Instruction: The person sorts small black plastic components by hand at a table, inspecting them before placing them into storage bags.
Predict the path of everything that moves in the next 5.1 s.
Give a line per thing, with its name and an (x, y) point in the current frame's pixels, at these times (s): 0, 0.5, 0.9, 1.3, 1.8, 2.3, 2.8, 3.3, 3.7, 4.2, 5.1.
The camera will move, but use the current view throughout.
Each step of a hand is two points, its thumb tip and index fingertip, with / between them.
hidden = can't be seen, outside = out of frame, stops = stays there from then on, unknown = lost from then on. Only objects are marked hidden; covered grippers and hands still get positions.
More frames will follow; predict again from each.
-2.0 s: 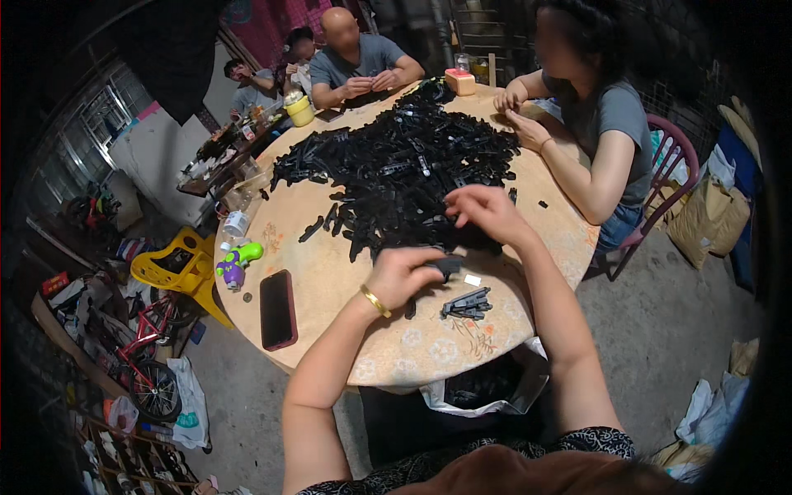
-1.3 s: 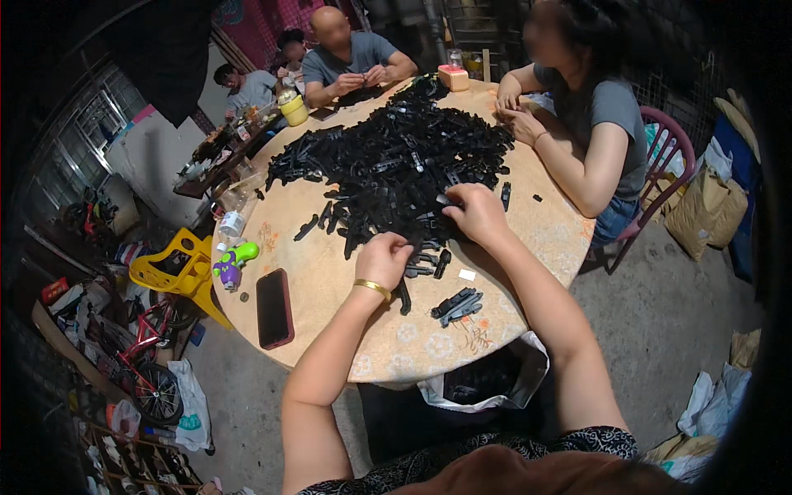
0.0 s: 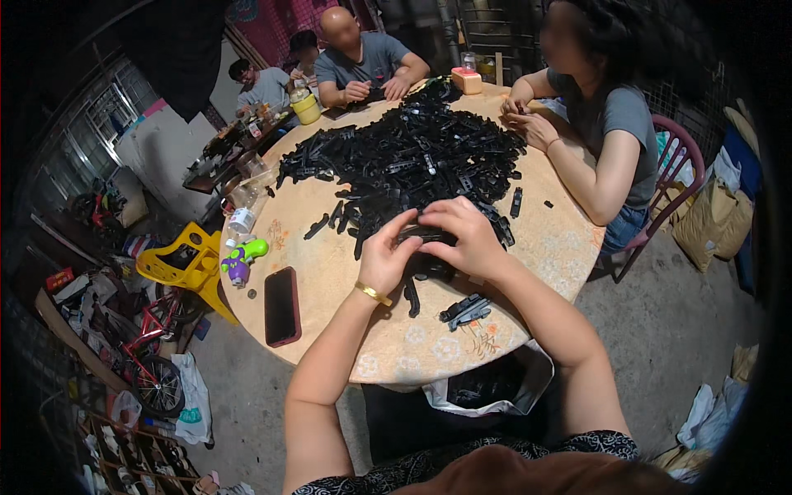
black plastic clip strip: (423, 234) (427, 235) (427, 236) (448, 299) (446, 296) (446, 296) (446, 296) (446, 296) (446, 296) hidden hidden
black plastic clip strip: hidden hidden hidden hidden hidden (412, 239) (419, 229) (426, 240) (450, 278) (451, 293) (451, 293)
left hand: (418, 237)/(415, 214) (420, 244)/(419, 229) (420, 246)/(419, 233) (443, 289)/(442, 281) (418, 240)/(411, 236) (406, 224)/(413, 231) (410, 242)/(408, 222) (420, 252)/(419, 231) (442, 287)/(447, 269) (440, 265)/(443, 253) (417, 235)/(417, 219)
right hand: (429, 241)/(428, 219) (436, 245)/(434, 223) (435, 243)/(432, 225) (464, 221)/(468, 212) (458, 207)/(459, 191) (423, 242)/(423, 237) (428, 235)/(431, 208) (434, 248)/(433, 229) (452, 235)/(446, 234) (466, 256)/(465, 245) (428, 239)/(425, 217)

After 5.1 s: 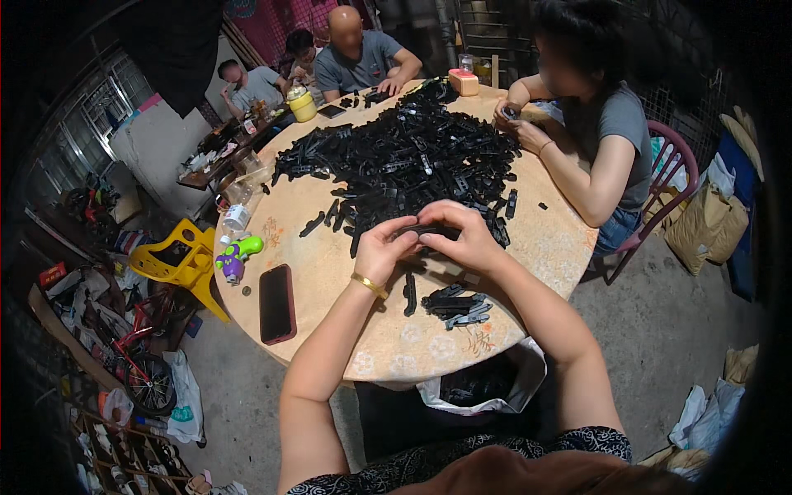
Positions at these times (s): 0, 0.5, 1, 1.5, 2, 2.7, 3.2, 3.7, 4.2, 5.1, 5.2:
black plastic clip strip: (421, 230) (424, 232) (434, 239) (437, 282) (437, 282) (437, 282) (437, 282) (437, 282) hidden hidden hidden
black plastic clip strip: hidden hidden hidden hidden (408, 233) (416, 238) (426, 239) (426, 243) (433, 277) (440, 297) (440, 297)
black plastic clip strip: hidden hidden hidden hidden hidden hidden hidden hidden hidden (419, 253) (420, 236)
left hand: (414, 234)/(413, 218) (414, 245)/(412, 228) (417, 248)/(421, 235) (404, 264)/(404, 256) (401, 227)/(406, 231) (420, 249)/(417, 233) (417, 248)/(418, 229) (423, 252)/(421, 234) (416, 301)/(405, 272) (418, 260)/(418, 241) (415, 245)/(416, 232)
right hand: (424, 238)/(422, 216) (432, 244)/(430, 227) (440, 252)/(440, 237) (457, 260)/(457, 249) (439, 246)/(434, 236) (431, 245)/(433, 238) (432, 258)/(428, 232) (436, 254)/(434, 235) (448, 286)/(439, 271) (450, 215)/(449, 202) (444, 211)/(443, 197)

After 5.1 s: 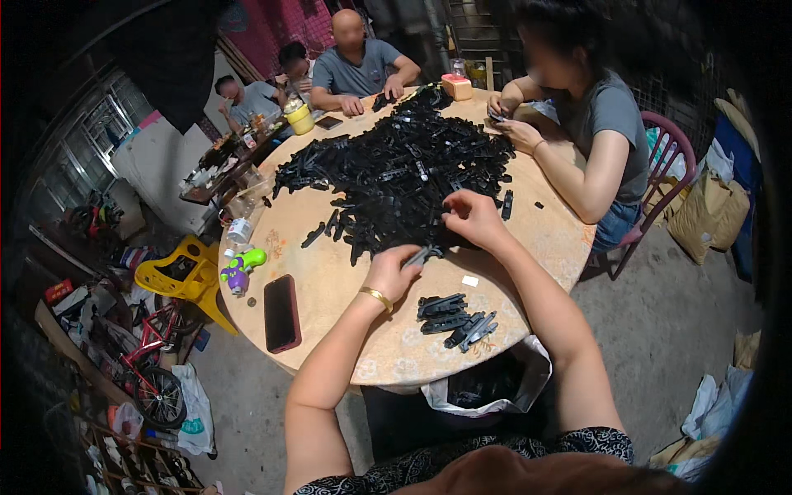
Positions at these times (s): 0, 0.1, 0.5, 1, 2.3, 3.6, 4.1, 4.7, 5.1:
black plastic clip strip: (418, 257) (418, 241) (412, 242) (419, 246) (437, 294) stops
black plastic clip strip: hidden hidden hidden hidden hidden (420, 244) (403, 243) (417, 241) (420, 244)
left hand: (418, 265)/(418, 246) (414, 250)/(415, 237) (401, 234)/(411, 232) (415, 258)/(412, 237) (437, 295)/(441, 286) (418, 252)/(428, 239) (410, 247)/(410, 232) (412, 252)/(409, 229) (412, 255)/(412, 237)
right hand: (447, 219)/(446, 206) (441, 215)/(439, 201) (424, 246)/(423, 235) (427, 261)/(419, 230) (457, 214)/(458, 209) (431, 218)/(426, 211) (420, 241)/(413, 237) (423, 260)/(419, 232) (428, 253)/(424, 236)

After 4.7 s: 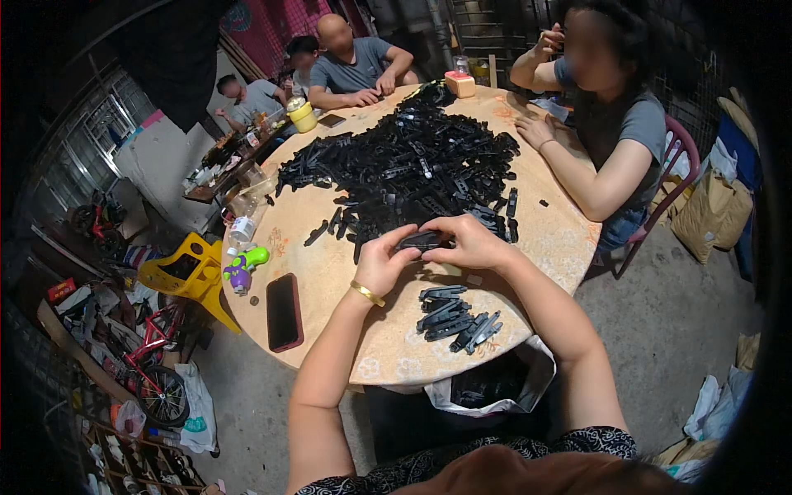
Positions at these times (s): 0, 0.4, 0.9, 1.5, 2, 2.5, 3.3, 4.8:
black plastic clip strip: (421, 240) (424, 243) (435, 256) (444, 297) (444, 297) (444, 297) (444, 297) hidden
black plastic clip strip: hidden hidden hidden hidden (427, 239) (420, 237) (421, 237) (445, 287)
left hand: (416, 251)/(412, 228) (415, 253)/(416, 235) (430, 267)/(430, 253) (428, 259)/(428, 247) (419, 239)/(423, 232) (411, 235)/(416, 230) (415, 252)/(415, 231) (403, 227)/(399, 222)
right hand: (427, 259)/(423, 231) (432, 252)/(428, 234) (468, 209)/(476, 201) (470, 210)/(470, 198) (434, 220)/(428, 220) (423, 244)/(416, 217) (430, 254)/(428, 231) (444, 213)/(448, 206)

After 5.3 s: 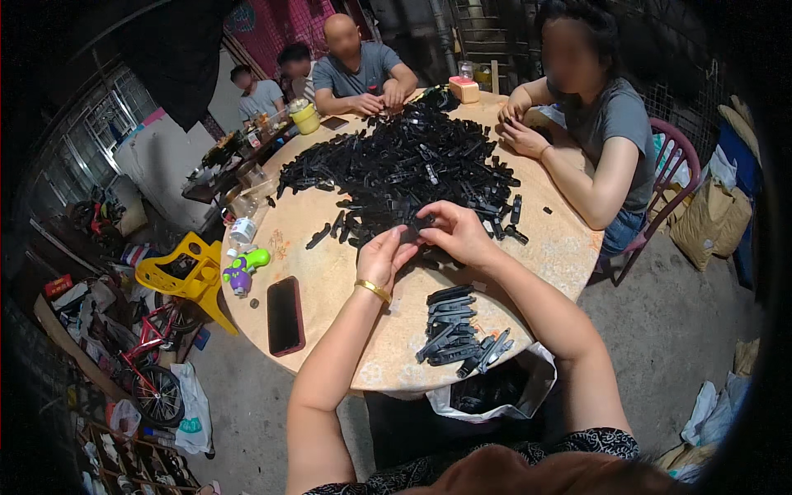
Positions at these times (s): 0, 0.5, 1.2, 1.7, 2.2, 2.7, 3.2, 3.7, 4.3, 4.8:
black plastic clip strip: (415, 230) (422, 239) (423, 242) (454, 292) (451, 295) (451, 295) (451, 295) (451, 295) hidden hidden
black plastic clip strip: hidden hidden hidden hidden hidden (410, 239) (421, 238) (422, 244) (457, 289) (448, 281)
left hand: (394, 229)/(406, 226) (412, 246)/(412, 229) (418, 253)/(416, 233) (449, 306)/(454, 293) (400, 262)/(395, 243) (390, 234)/(406, 228) (411, 249)/(413, 234) (416, 253)/(416, 241) (443, 285)/(443, 281) (414, 256)/(405, 251)
right hand: (425, 233)/(419, 220) (423, 253)/(419, 227) (431, 251)/(429, 236) (425, 258)/(422, 248) (438, 252)/(425, 231) (424, 242)/(417, 230) (424, 254)/(419, 227) (429, 257)/(431, 239) (447, 237)/(443, 227) (444, 246)/(444, 232)

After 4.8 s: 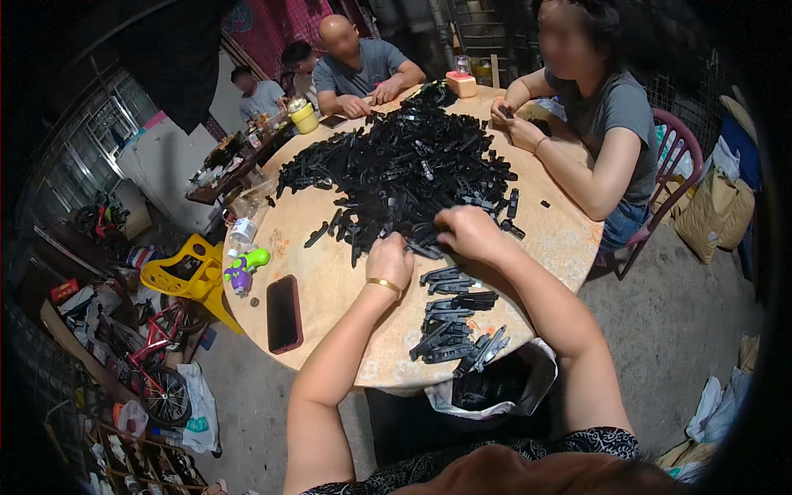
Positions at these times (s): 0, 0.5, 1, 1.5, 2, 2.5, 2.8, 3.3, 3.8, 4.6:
black plastic clip strip: hidden (410, 232) (416, 233) (415, 236) (415, 239) (446, 283) (449, 291) stops
black plastic clip strip: hidden hidden hidden hidden hidden hidden hidden (397, 224) (408, 234) (417, 238)
left hand: (411, 251)/(401, 247) (392, 225)/(394, 222) (407, 241)/(407, 221) (408, 247)/(408, 230) (412, 249)/(411, 231) (439, 290)/(440, 278) (437, 277)/(438, 273) (398, 234)/(400, 223) (414, 245)/(411, 230) (410, 250)/(408, 231)
right hand: (440, 241)/(440, 227) (416, 237)/(413, 223) (417, 255)/(414, 228) (423, 252)/(423, 233) (422, 248)/(431, 239) (462, 252)/(451, 239) (453, 252)/(452, 243) (461, 268)/(450, 258) (421, 241)/(415, 227) (427, 256)/(424, 234)

